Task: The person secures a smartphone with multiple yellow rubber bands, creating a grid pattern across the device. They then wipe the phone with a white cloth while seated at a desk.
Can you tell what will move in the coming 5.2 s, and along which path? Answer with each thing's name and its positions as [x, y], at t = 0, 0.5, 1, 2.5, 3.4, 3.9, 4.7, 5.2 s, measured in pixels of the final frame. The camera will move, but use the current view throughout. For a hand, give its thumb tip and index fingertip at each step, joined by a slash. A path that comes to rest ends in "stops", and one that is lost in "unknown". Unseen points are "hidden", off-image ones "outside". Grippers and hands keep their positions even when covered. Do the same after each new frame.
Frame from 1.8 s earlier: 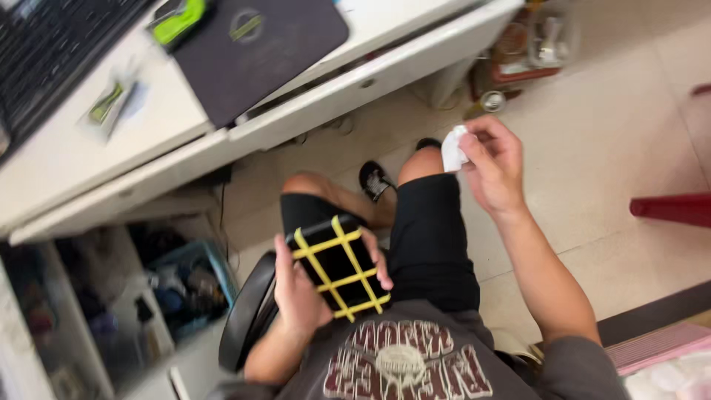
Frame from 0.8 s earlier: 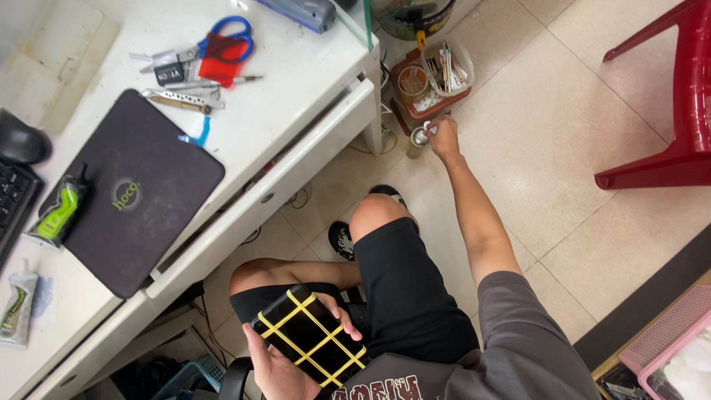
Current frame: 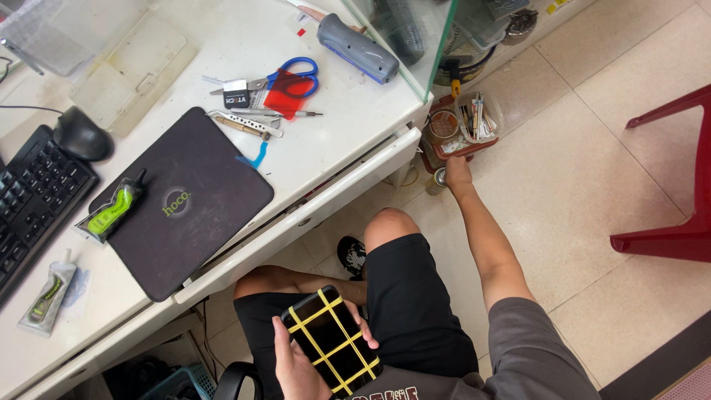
black smartphone with yellow rubber bands: [331, 341] [338, 349] outside outside outside outside outside [333, 391]
left hand: [272, 314]/[345, 299] [280, 327]/[356, 311] [302, 388]/[378, 370] outside outside/[351, 397] outside outside [267, 382]/[332, 344]
right hand: [448, 166]/[447, 158] [450, 163]/[449, 161] outside/[351, 396] outside outside outside outside outside

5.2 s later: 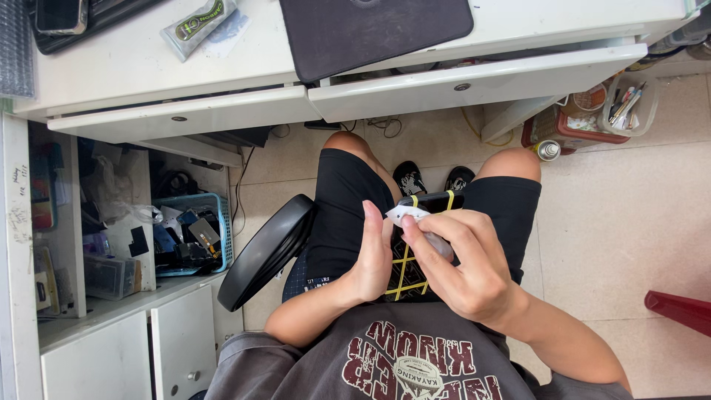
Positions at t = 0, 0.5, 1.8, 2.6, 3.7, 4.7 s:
black smartphone with yellow rubber bands: [413, 249] [418, 218] [399, 223] [408, 289] [397, 293] [400, 298]
small white cloth: [411, 219] [406, 232] [414, 233] [422, 251] [419, 269] [477, 299]
left hand: [364, 209]/[424, 214] [357, 190]/[433, 197] [330, 198]/[416, 192] [367, 266]/[433, 253] [344, 274]/[438, 268] [331, 285]/[443, 286]
right hand: [415, 234]/[412, 215] [402, 241]/[397, 223] [420, 234]/[417, 225] [409, 272]/[402, 254] [424, 297]/[415, 261] [445, 300]/[468, 281]

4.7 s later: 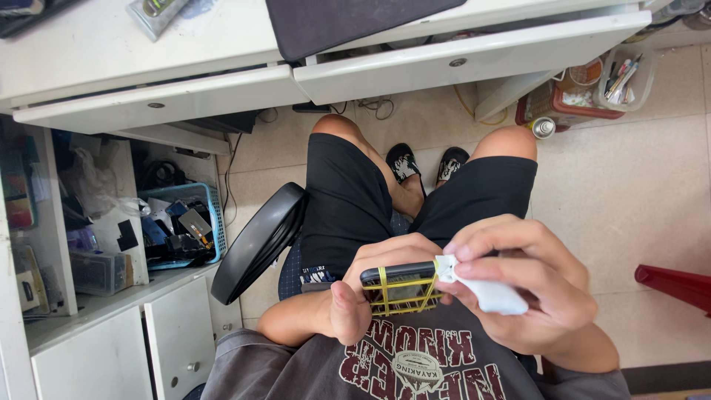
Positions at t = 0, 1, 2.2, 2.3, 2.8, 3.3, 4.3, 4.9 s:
black smartphone with yellow rubber bands: [400, 289] [306, 214] [289, 198] [281, 195] [284, 200] [295, 211] [337, 238] [340, 219]
small white cloth: [480, 288] [390, 215] [384, 219] [395, 217] [358, 223] [331, 228] [351, 223] outside
left hand: [328, 279]/[443, 275] [255, 211]/[297, 191] [214, 188]/[263, 161] [201, 188]/[264, 162] [211, 200]/[293, 170] [229, 220]/[302, 184] [272, 236]/[336, 198] [269, 194]/[352, 170]
right hand: [446, 289]/[470, 270] [366, 220]/[371, 208] [361, 217]/[364, 206] [369, 217]/[372, 205] [351, 213]/[335, 206] [346, 235]/[324, 230] [356, 223]/[335, 211] outside

